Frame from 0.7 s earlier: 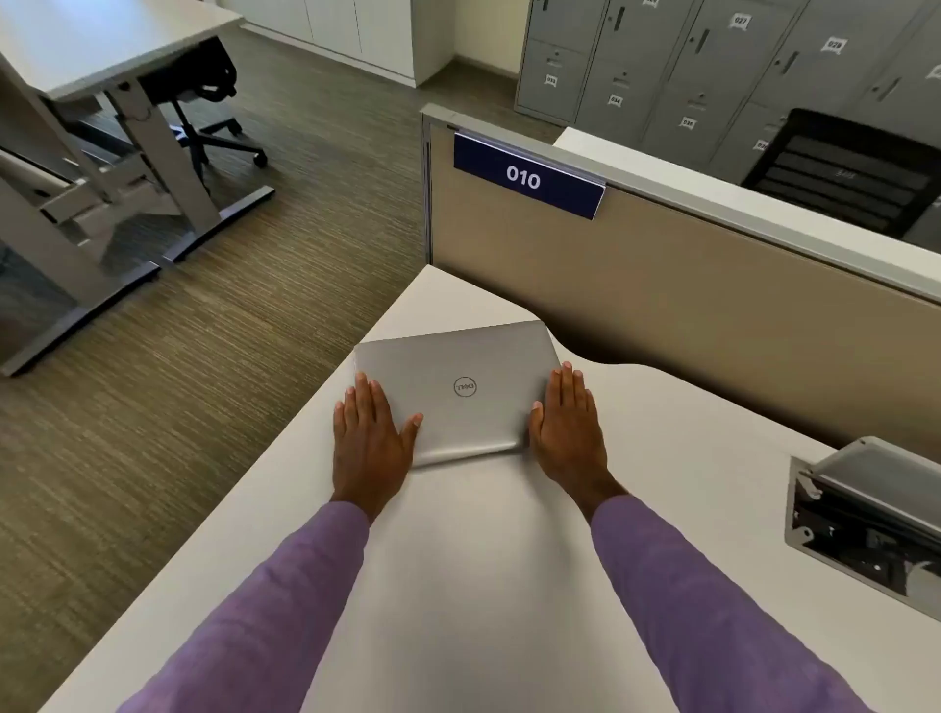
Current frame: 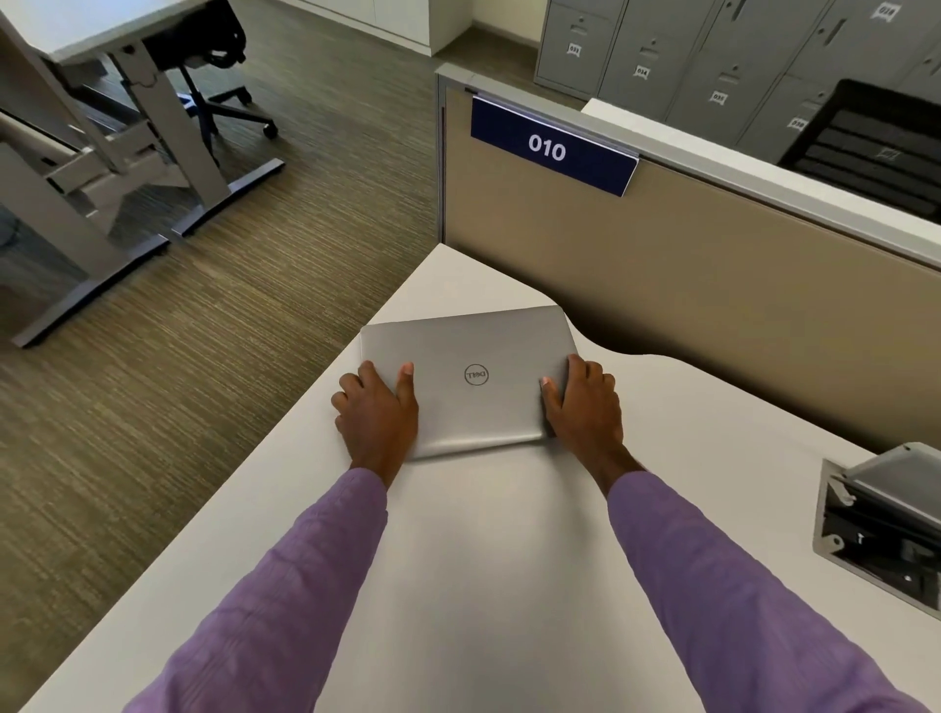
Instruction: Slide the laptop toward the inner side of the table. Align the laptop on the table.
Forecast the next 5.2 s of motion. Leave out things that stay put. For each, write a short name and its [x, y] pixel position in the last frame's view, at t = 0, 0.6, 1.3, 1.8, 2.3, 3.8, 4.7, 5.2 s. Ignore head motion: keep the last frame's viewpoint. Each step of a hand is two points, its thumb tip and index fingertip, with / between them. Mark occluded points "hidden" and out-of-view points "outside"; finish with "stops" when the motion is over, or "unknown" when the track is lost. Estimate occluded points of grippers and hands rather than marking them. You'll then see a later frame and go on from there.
silver Dell laptop: [475, 378] [474, 378] [484, 393] [501, 435] [520, 513] outside outside outside
left hand: [406, 368]/[373, 377] [395, 379]/[372, 368] [396, 399]/[379, 371] [404, 443]/[384, 410] [415, 520]/[391, 478] outside/[420, 698] outside outside
right hand: [547, 379]/[572, 370] [531, 379]/[574, 362] [544, 392]/[584, 371] [570, 436]/[614, 410] [598, 518]/[643, 488] outside outside outside

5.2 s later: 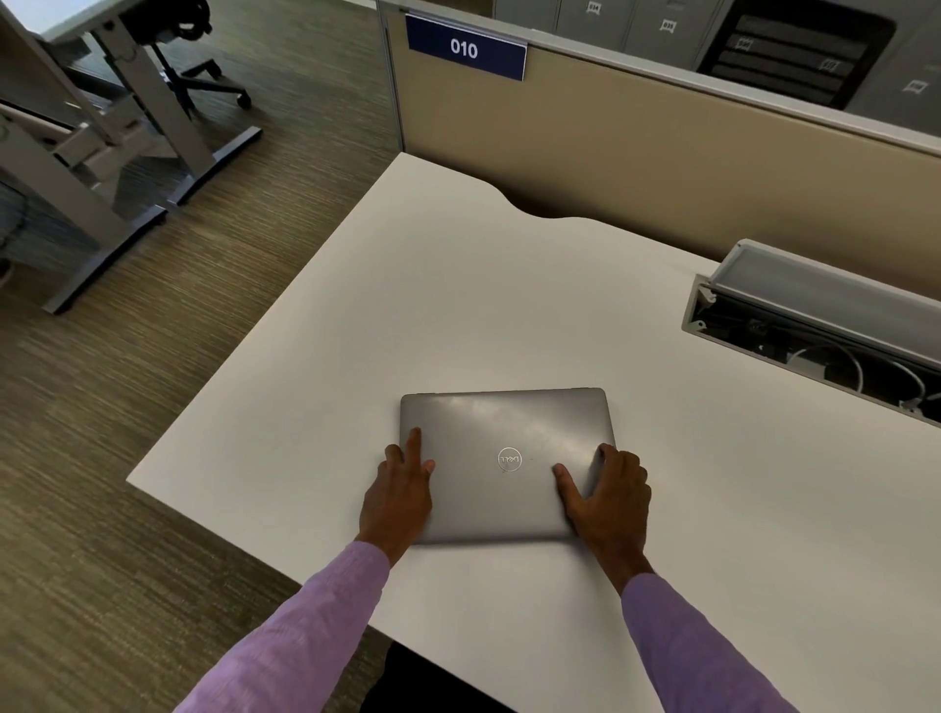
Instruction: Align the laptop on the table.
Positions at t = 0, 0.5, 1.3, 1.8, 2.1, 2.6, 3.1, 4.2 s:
silver Dell laptop: [509, 460] [508, 461] [509, 460] [509, 458] [516, 462] [531, 473] stops
left hand: [426, 462]/[412, 432] [426, 467]/[412, 434] [447, 447]/[408, 463] [447, 450]/[420, 469] [452, 447]/[428, 458] [476, 441]/[442, 449] [474, 443]/[433, 433] [482, 435]/[450, 405]
right hand: [560, 471]/[602, 459] [561, 469]/[602, 461] [560, 451]/[608, 456] [560, 448]/[609, 449] [571, 456]/[623, 460] [587, 482]/[639, 499] [587, 488]/[637, 509] [580, 487]/[644, 489]

